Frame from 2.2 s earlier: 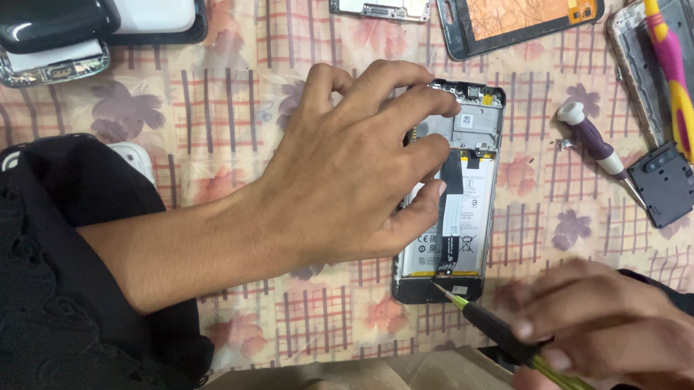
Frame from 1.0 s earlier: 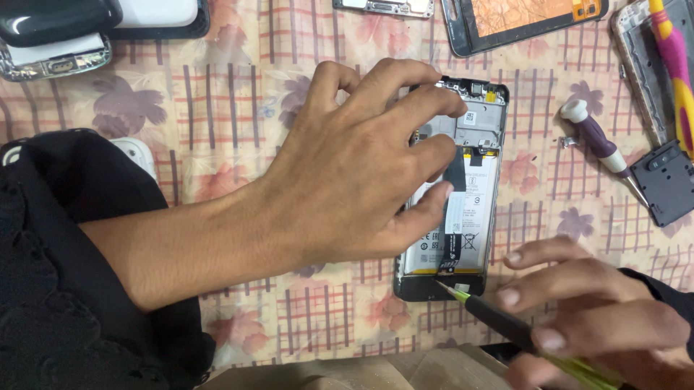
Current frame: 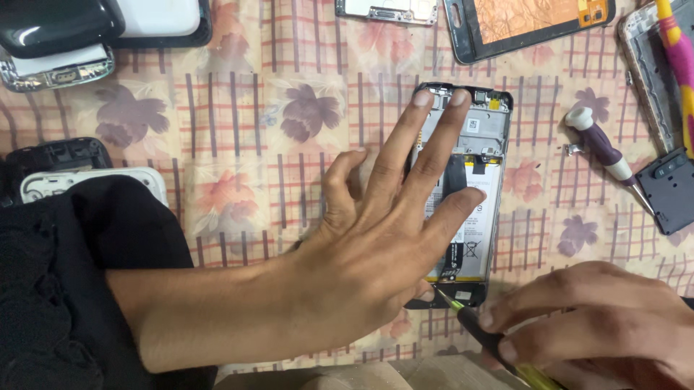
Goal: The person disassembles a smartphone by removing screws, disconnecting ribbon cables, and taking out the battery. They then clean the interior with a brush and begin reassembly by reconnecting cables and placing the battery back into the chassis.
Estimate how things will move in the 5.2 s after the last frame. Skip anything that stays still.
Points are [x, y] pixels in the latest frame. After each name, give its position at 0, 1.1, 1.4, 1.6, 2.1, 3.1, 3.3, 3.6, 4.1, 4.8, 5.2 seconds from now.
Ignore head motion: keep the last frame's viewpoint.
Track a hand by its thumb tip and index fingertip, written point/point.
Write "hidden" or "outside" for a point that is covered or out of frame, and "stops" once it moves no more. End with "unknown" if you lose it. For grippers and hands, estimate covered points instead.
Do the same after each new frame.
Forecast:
green and black screwdriver: [501, 349] [506, 340] [505, 348] [505, 344] [502, 341] [496, 351] [494, 352] [486, 356] [480, 350] [501, 365] [488, 360]
left hand: [394, 237]/[462, 187] [416, 248]/[463, 188] [414, 255]/[464, 189] [420, 259]/[467, 188] [422, 259]/[467, 187] [420, 244]/[464, 189] [418, 242]/[464, 190] [418, 253]/[463, 189] [409, 245]/[459, 189] stops
right hand: [516, 368]/[505, 344] [537, 373]/[535, 353] [525, 384]/[531, 372] [504, 369]/[539, 361] [498, 373]/[496, 344] [527, 382]/[508, 363] [522, 384]/[507, 360] [519, 383]/[525, 367] [537, 381]/[537, 380] [535, 389]/[510, 371] [532, 375]/[550, 373]

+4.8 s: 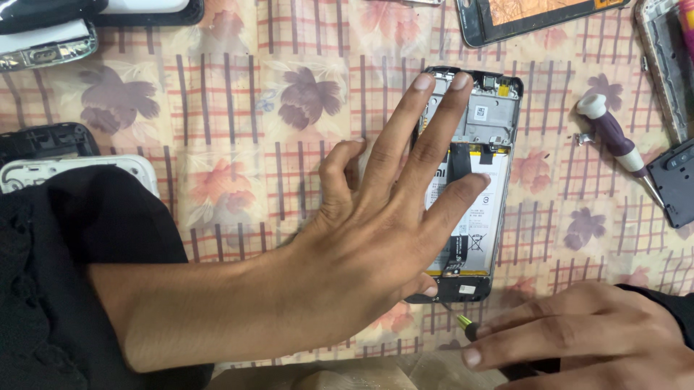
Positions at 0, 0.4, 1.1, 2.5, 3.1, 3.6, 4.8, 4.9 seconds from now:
green and black screwdriver: [510, 366] [495, 360] [483, 343] [571, 364] [577, 345] [566, 346] [537, 343] [537, 344]
left hand: [420, 243]/[474, 182] [416, 241]/[473, 180] [420, 244]/[474, 180] [446, 266]/[457, 275] [357, 134]/[366, 163] [378, 169]/[367, 205] [403, 291]/[412, 294] [401, 288]/[408, 291]
right hand: outside/[519, 374] [540, 376]/[562, 376] [547, 388]/[542, 380] [551, 376]/[588, 374] [564, 359]/[600, 359] [554, 362]/[590, 363] [519, 370]/[532, 361] [524, 368]/[539, 358]

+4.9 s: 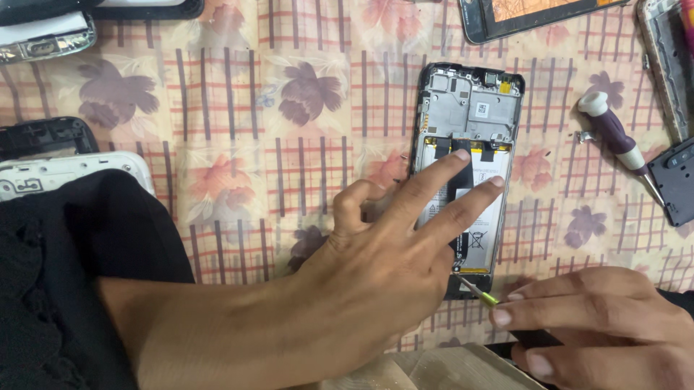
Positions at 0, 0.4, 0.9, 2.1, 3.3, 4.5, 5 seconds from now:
green and black screwdriver: [536, 338] [618, 342] [486, 305] [507, 293] [643, 269] [539, 285] [543, 243]
black speaker module: [464, 288] [464, 288] [464, 288] [464, 288] [463, 287] [478, 286] [428, 127]
left hand: [401, 283]/[408, 286] [417, 282]/[411, 299] [412, 289]/[421, 279] [408, 277]/[411, 265] [412, 265]/[403, 267] [437, 276]/[456, 262] [386, 115]/[382, 128]
right hand: [523, 361]/[538, 351] [548, 330]/[556, 337] [492, 317]/[474, 258] [502, 310]/[481, 241] [477, 307]/[507, 284] [491, 291]/[518, 292] [494, 248]/[514, 239]

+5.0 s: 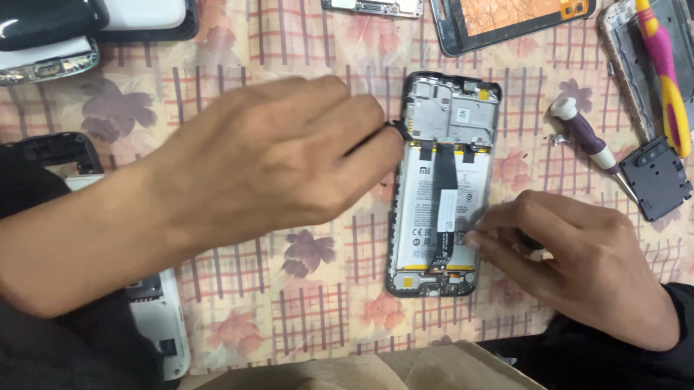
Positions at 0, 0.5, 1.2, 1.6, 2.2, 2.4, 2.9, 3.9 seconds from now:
green and black screwdriver: [527, 241] [559, 221] [591, 265] [565, 279] [485, 255] [495, 284] [476, 272] [467, 289]
black speaker module: [399, 129] [413, 135] [400, 152] [391, 175] [399, 173] stops
left hand: [365, 121]/[362, 133] [365, 139]/[369, 141] [382, 151]/[384, 127] [374, 168]/[376, 152] [377, 166]/[379, 150] [373, 167]/[375, 151] [368, 165]/[372, 151] [368, 156]/[369, 141]
right hand: [481, 247]/[500, 238] [528, 219]/[523, 195] [590, 267]/[592, 271] [600, 324]/[573, 298] [594, 360]/[533, 320] outside/[543, 374] [530, 361]/[601, 372] [502, 352]/[455, 295]

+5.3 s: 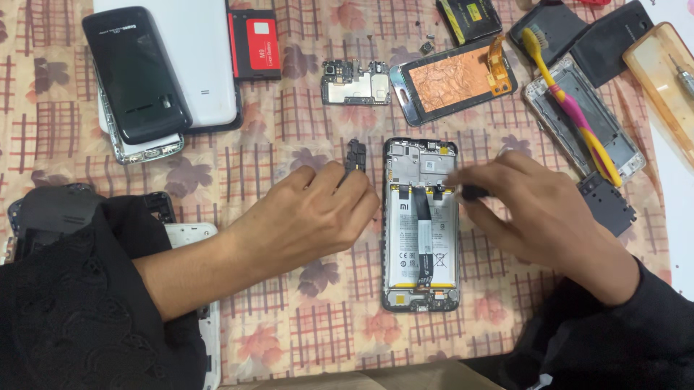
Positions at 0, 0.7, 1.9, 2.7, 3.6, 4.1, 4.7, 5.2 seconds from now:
green and black screwdriver: [475, 193] [493, 184] hidden [572, 148] stops
black speaker module: [356, 158] [351, 179] stops
white Mi phone battery: [421, 237] [425, 242] [281, 148] stops
yellow and pink toothbrush: [570, 106] [570, 106] [570, 106] [577, 102] [493, 174] [489, 169] [525, 180] [538, 209]
left hand: [351, 203]/[342, 192] [390, 269]/[387, 181] [268, 112]/[246, 106] [350, 222]/[350, 156] [383, 325]/[417, 251] [366, 360]/[418, 277] [371, 350]/[414, 274] [369, 359]/[418, 274]
right hand: [474, 203]/[466, 177] [463, 200]/[467, 155] [541, 123]/[530, 99] [570, 122]/[572, 79] [492, 176]/[493, 172] [498, 183]/[494, 176] [543, 185]/[536, 176] [545, 217]/[536, 210]

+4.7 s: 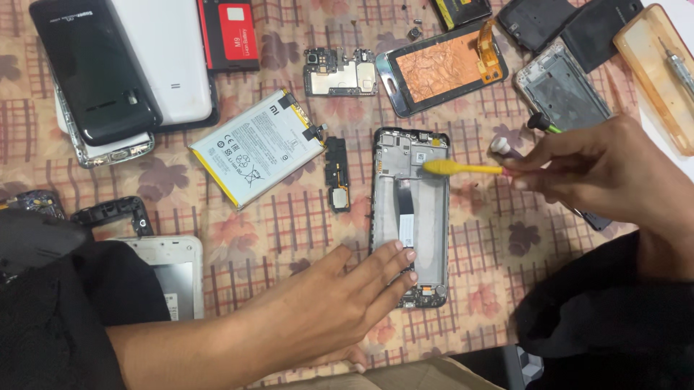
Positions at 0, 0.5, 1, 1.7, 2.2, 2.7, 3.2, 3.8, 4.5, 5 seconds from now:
yellow and pink toothbrush: [515, 171] [529, 200] [511, 198] [492, 213] [528, 242] [460, 275] [458, 299] [447, 315] [446, 302] [548, 220]
left hand: [363, 348]/[405, 270] [361, 357]/[409, 270] [366, 356]/[416, 270] [368, 361]/[433, 287] [366, 368]/[435, 291] [370, 353]/[404, 244] [371, 358]/[403, 245] [368, 354]/[402, 243] [366, 340]/[403, 244] [370, 360]/[417, 257]
right hand: [532, 175]/[525, 166] [534, 207]/[525, 200] [526, 204]/[511, 200] [490, 229]/[477, 222] [555, 244]/[544, 250] [449, 303]/[449, 280] [435, 305]/[435, 284] [439, 325]/[418, 303] [446, 323]/[432, 294] [498, 241]/[491, 227]

